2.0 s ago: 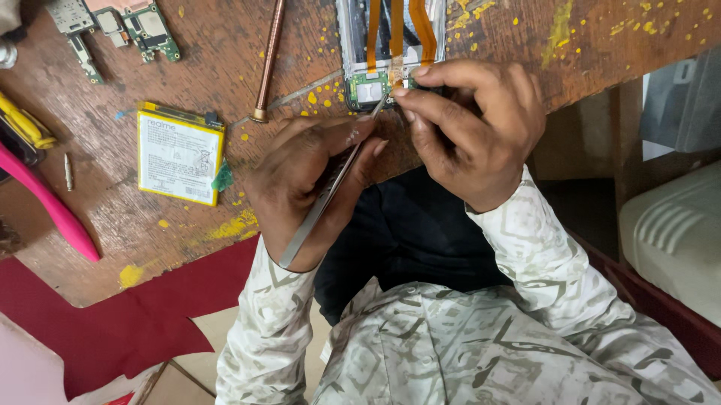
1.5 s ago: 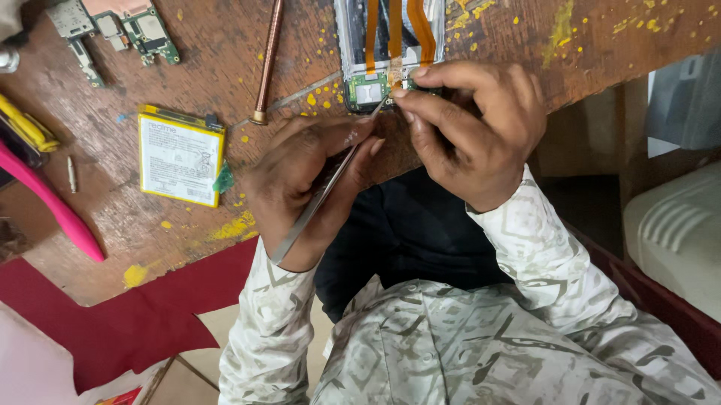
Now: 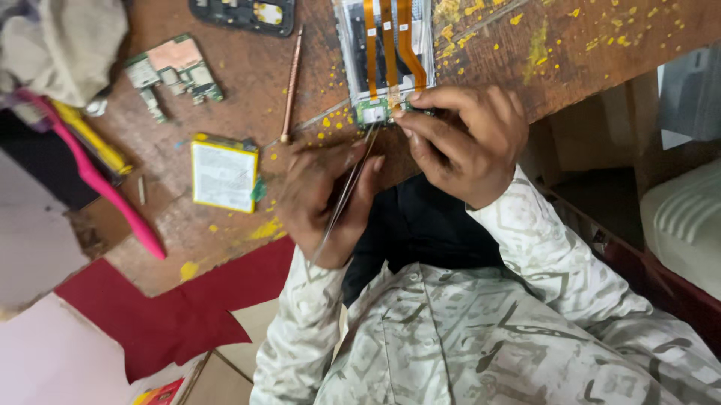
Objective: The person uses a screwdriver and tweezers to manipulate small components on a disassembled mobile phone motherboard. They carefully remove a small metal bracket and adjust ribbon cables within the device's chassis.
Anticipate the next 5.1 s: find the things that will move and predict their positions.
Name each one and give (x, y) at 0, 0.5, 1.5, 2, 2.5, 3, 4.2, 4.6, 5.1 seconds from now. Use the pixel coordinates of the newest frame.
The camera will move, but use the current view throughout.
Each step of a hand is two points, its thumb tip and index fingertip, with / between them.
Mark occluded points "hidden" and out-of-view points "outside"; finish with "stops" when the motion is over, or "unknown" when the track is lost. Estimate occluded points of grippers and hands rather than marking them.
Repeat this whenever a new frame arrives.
metal tweezers: (345, 196) (343, 188) (339, 197) (339, 195) (339, 195) (339, 199) (354, 208) (358, 208) (314, 203)
left hand: (375, 162)/(355, 151) (370, 166)/(353, 159) (374, 167)/(356, 154) (374, 166)/(357, 152) (372, 169)/(359, 154) (372, 171)/(362, 159) (383, 177)/(376, 169) (381, 174)/(379, 164) (340, 163)/(318, 155)
right hand: (407, 123)/(402, 117) (408, 136)/(398, 125) (408, 133)/(402, 127) (406, 134)/(400, 127) (406, 135)/(402, 128) (408, 135)/(405, 129) (409, 136)/(404, 130) (417, 139)/(391, 137) (408, 132)/(400, 125)

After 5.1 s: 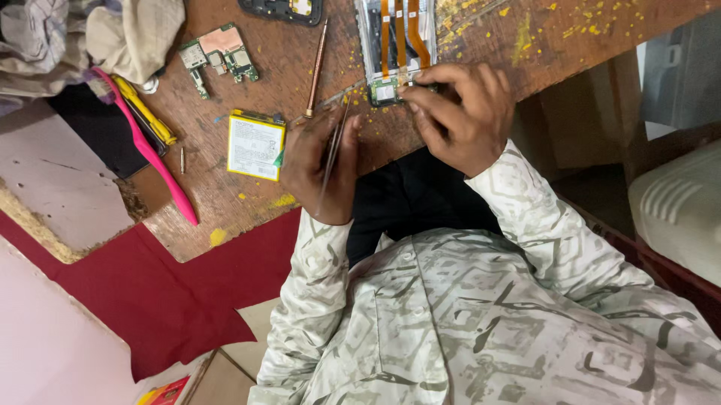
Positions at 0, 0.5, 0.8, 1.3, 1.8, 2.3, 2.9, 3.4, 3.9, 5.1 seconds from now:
metal tweezers: (332, 158) (333, 152) (335, 154) (330, 164) (328, 156) (332, 165) (348, 154) (352, 150) (378, 158) (266, 246)
left hand: (355, 123)/(337, 113) (354, 121)/(339, 112) (354, 123)/(339, 116) (352, 122)/(341, 116) (348, 123)/(336, 122) (362, 130)/(348, 129) (380, 125)/(366, 119) (384, 123)/(369, 118) (400, 129)/(390, 123) (274, 196)/(245, 203)
right hand: (414, 102)/(407, 93) (419, 103)/(410, 97) (418, 104)/(410, 99) (416, 105)/(412, 102) (418, 105)/(412, 102) (420, 105)/(415, 96) (420, 104)/(412, 93) (422, 103)/(416, 89) (422, 101)/(419, 90) (425, 90)/(416, 85)

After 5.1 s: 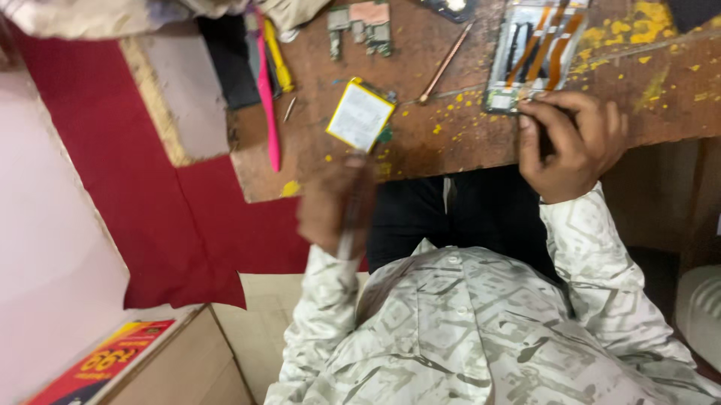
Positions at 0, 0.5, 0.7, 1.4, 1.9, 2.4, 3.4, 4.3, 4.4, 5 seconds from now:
metal tweezers: (353, 202) (296, 187) (298, 188) (292, 182) (293, 180) (294, 180) (298, 189) (458, 173) (455, 174) (437, 170)
left hand: (375, 163)/(355, 158) (307, 159)/(292, 160) (308, 161)/(293, 160) (303, 151)/(290, 150) (305, 151)/(292, 148) (305, 149)/(297, 148) (312, 157)/(303, 154) (469, 146)/(478, 132) (471, 148)/(472, 136) (464, 147)/(459, 137)
right hand: (532, 123)/(526, 116) (549, 131)/(542, 123) (550, 129)/(543, 122) (548, 131)/(545, 117) (545, 126)/(539, 117) (545, 123)/(538, 116) (536, 124)/(536, 119) (531, 127)/(530, 119) (533, 129)/(529, 119) (528, 131)/(526, 124)

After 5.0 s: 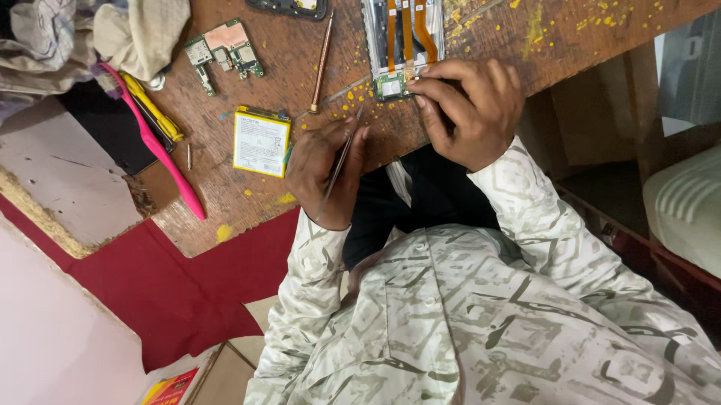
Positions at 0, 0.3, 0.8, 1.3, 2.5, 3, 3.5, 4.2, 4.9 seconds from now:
metal tweezers: (340, 164) (336, 164) (336, 159) (327, 154) (317, 130) (327, 119) (316, 121) (303, 109) (343, 119)
left hand: (361, 131)/(348, 124) (358, 130)/(346, 122) (356, 125)/(342, 118) (352, 121)/(334, 104) (337, 92)/(324, 79) (344, 86)/(328, 83) (341, 80)/(321, 69) (331, 74)/(315, 65) (347, 90)/(340, 77)
right hand: (422, 93)/(417, 86) (421, 92)/(417, 85) (425, 89)/(422, 82) (429, 84)/(425, 71) (408, 51)/(399, 26) (411, 34)/(415, 23) (410, 36)/(405, 20) (404, 47)/(397, 29) (403, 47)/(396, 32)

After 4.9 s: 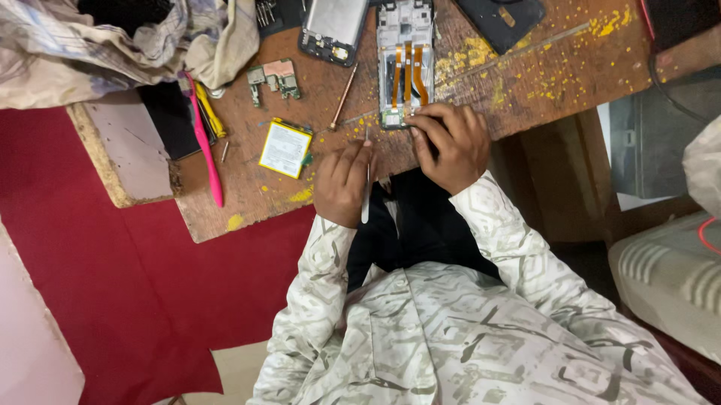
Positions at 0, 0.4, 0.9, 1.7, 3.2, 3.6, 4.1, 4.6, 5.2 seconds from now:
metal tweezers: (367, 174) (312, 178) (317, 92) stops
copper-colored precision screwdriver: (345, 97) (345, 97) (345, 97) (345, 97) (339, 177) (335, 179) (345, 145) (333, 151) (335, 153)
left hand: (372, 155)/(369, 145) (316, 157)/(308, 140) (290, 93)/(289, 83) (334, 133)/(331, 116) (311, 207)/(326, 182) (342, 182)/(327, 178) (363, 157)/(348, 160) (342, 167)/(331, 164) (349, 158)/(334, 169)

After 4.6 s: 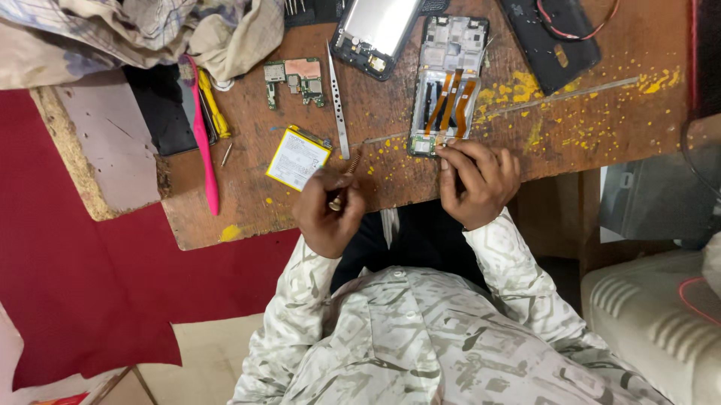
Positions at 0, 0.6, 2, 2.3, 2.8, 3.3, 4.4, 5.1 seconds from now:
copper-colored precision screwdriver: (349, 175) (351, 178) (356, 172) (361, 174) (352, 170) (343, 152) (340, 136) (337, 129)
left hand: (351, 185)/(341, 182) (360, 177)/(343, 186) (364, 175)/(347, 180) (367, 176)/(350, 180) (358, 172)/(343, 178) (354, 154)/(344, 156) (351, 157)/(354, 149) (345, 159)/(353, 151)
right hand: (442, 154)/(435, 142) (434, 156)/(431, 147) (435, 159)/(433, 150) (435, 158)/(431, 147) (437, 159)/(432, 147) (440, 162)/(436, 151) (434, 170)/(434, 158) (434, 160)/(434, 150)

